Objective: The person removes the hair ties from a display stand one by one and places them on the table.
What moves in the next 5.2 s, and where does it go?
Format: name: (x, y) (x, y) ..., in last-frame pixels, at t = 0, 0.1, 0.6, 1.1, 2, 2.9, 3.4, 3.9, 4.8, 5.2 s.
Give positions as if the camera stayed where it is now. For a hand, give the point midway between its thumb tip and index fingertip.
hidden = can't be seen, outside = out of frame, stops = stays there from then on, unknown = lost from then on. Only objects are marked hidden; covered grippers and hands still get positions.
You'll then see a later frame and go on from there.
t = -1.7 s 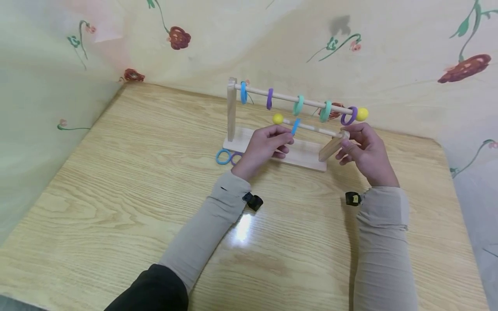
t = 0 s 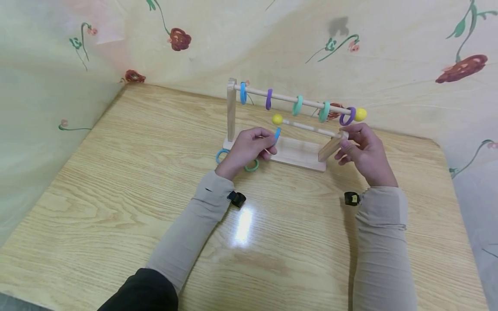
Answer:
blue hair tie: (278, 134) (280, 135) (288, 146) (278, 157) (268, 173) (266, 171) (266, 169) (267, 169) (263, 166) (264, 165)
left hand: (283, 141) (285, 142) (295, 154) (286, 169) (279, 183) (273, 197) (279, 189) (278, 190) (276, 186) (277, 186)

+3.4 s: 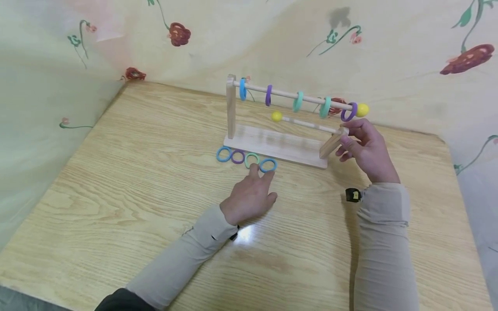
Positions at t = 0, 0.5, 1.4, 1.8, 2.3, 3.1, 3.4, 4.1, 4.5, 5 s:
left hand: (280, 185) (279, 187) (278, 183) (279, 182) (282, 181) (296, 183) (296, 181) (329, 160) (316, 108) (249, 63)

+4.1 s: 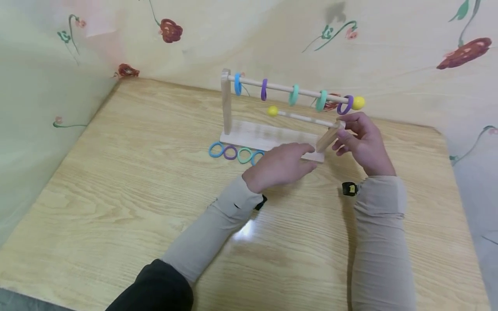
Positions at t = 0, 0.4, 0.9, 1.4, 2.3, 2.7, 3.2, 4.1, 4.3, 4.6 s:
purple hair tie: (345, 105) (345, 105) (345, 105) (345, 105) (345, 105) (345, 105) (346, 103) (352, 107) (354, 107) (357, 106)
left hand: (324, 158) (310, 109) (242, 62) (241, 74) (244, 72) (243, 70) (240, 67) (239, 72) stops
right hand: (345, 125) (346, 124) (346, 125) (348, 127) (344, 124) (341, 123) (352, 114) (358, 116) (363, 116) (369, 113)

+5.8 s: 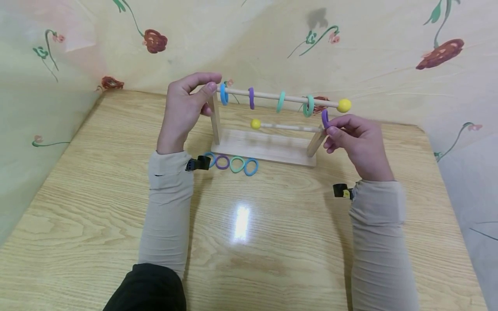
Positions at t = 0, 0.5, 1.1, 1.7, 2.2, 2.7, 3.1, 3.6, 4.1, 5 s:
purple hair tie: (325, 119) (312, 123) (291, 142) (278, 169) (282, 178) (268, 175) (267, 176) (263, 177) (253, 181) (262, 177)
right hand: (334, 129) (321, 133) (304, 151) (293, 177) (295, 185) (279, 184) (288, 182) (285, 189) (268, 200) (271, 199)

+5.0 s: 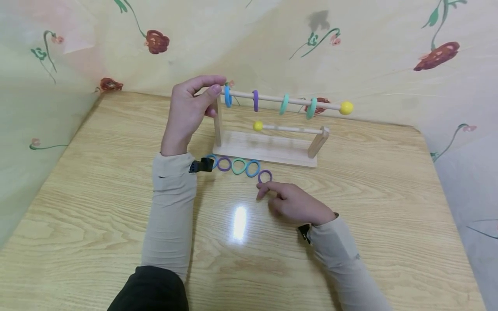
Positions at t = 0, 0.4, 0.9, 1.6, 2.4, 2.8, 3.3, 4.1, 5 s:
mint green hair tie: (312, 108) (312, 108) (312, 108) (312, 108) (310, 104) (313, 106) (322, 105) (329, 110) (344, 108)
right hand: (274, 199) (285, 194) (284, 191) (285, 189) (313, 116) (311, 113) (318, 111) (331, 118) (356, 116)

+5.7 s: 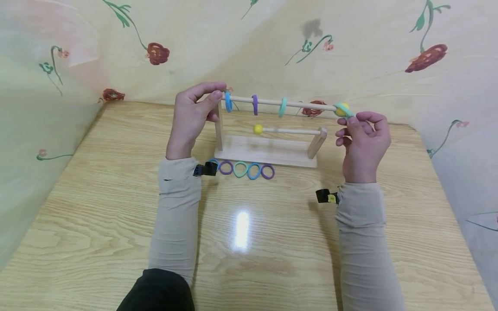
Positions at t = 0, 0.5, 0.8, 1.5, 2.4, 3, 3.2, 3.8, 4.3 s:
mint green hair tie: (344, 110) (353, 112) (335, 122) (282, 172) (277, 174) stops
right hand: (361, 115) (365, 119) (349, 127) (297, 173) (288, 178) (290, 157) (296, 130) (285, 123) (288, 124)

